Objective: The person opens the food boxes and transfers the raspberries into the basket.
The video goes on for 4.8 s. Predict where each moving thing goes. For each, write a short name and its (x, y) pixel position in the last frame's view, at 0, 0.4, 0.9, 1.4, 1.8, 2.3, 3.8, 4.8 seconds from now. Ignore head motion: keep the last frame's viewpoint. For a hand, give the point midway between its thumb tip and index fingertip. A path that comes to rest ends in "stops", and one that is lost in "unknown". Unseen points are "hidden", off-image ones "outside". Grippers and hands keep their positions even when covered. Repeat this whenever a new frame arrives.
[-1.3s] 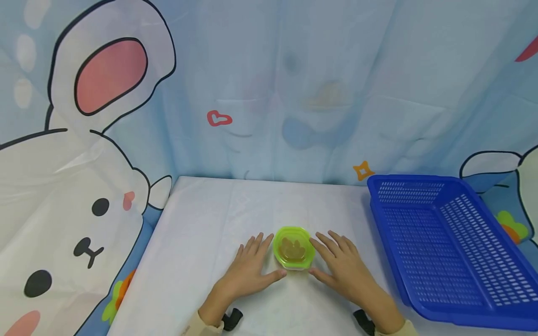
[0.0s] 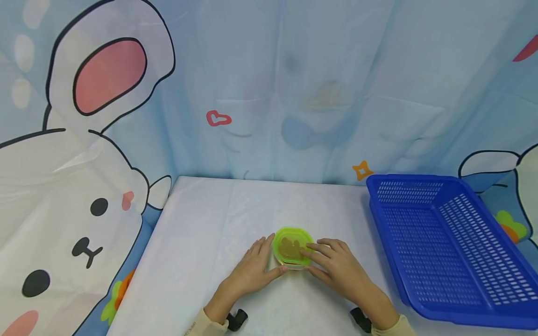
green plastic lid: (293, 246) (294, 240) (301, 221) (309, 206) (310, 214) stops
right hand: (316, 257) (319, 252) (331, 223) (337, 196) (332, 198) (334, 197) (314, 240) (310, 249)

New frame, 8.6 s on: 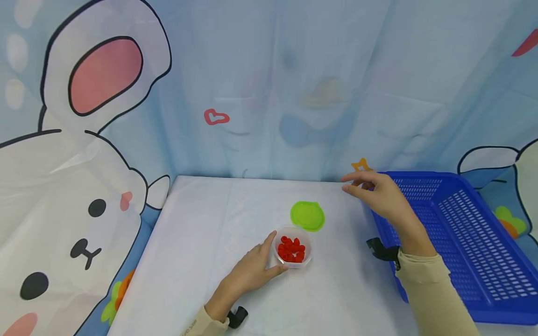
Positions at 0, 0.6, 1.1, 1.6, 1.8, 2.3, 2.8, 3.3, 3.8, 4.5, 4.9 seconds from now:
red raspberry: hidden hidden hidden hidden hidden hidden (293, 247) (293, 233) (297, 226) (348, 197) (393, 176)
right hand: (355, 184) (318, 217) (310, 237) (311, 252) (311, 255) (311, 255) (308, 245) (309, 232) (313, 226) (362, 197) (405, 176)

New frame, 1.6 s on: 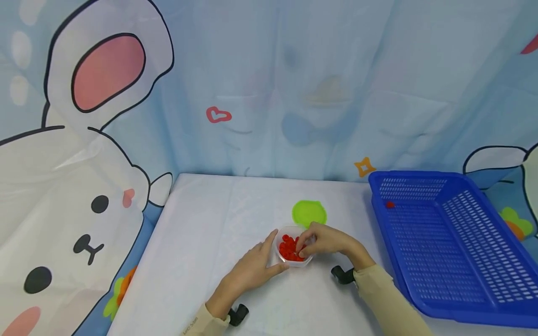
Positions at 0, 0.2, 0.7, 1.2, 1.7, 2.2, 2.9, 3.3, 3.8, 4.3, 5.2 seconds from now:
red raspberry: hidden hidden hidden (294, 246) (295, 232) (299, 225) (351, 196) (397, 175) (402, 200) (395, 203) (395, 203)
right hand: (313, 251) (313, 254) (313, 255) (309, 244) (311, 231) (315, 225) (364, 197) (409, 176) (416, 197) (412, 197) (365, 182)

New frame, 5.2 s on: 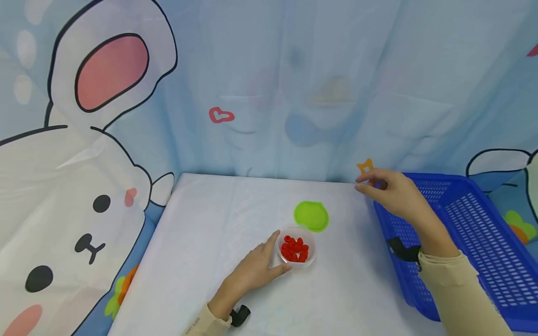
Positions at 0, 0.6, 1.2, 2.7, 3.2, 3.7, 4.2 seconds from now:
red raspberry: hidden hidden hidden hidden (298, 247) (300, 238) (310, 224)
right hand: (368, 184) (325, 207) (314, 242) (313, 253) (312, 245) (317, 235) (329, 221)

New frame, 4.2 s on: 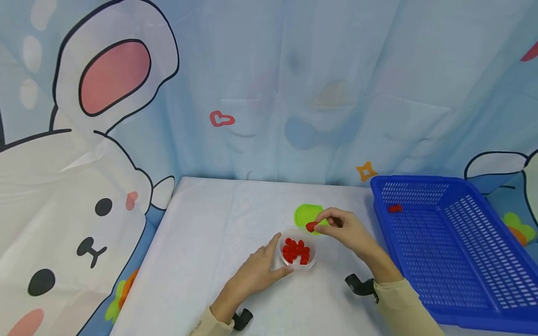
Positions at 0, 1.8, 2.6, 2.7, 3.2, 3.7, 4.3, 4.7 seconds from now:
red raspberry: (310, 226) (407, 211) stops
right hand: (329, 223) (426, 208) (390, 184) (378, 189) (330, 219) (314, 236) (307, 245) (307, 246)

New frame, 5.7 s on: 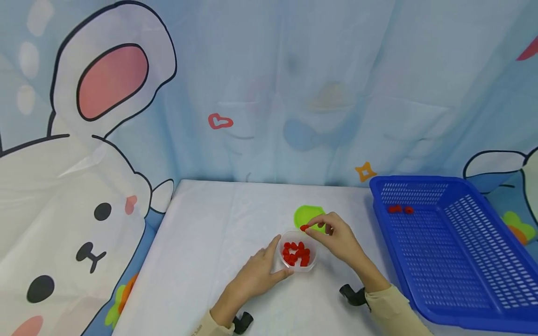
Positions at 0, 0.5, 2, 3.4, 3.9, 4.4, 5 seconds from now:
red raspberry: (304, 227) (352, 201) (419, 210) stops
right hand: (321, 227) (368, 202) (436, 209) (347, 216) (317, 238) (307, 248) (308, 252)

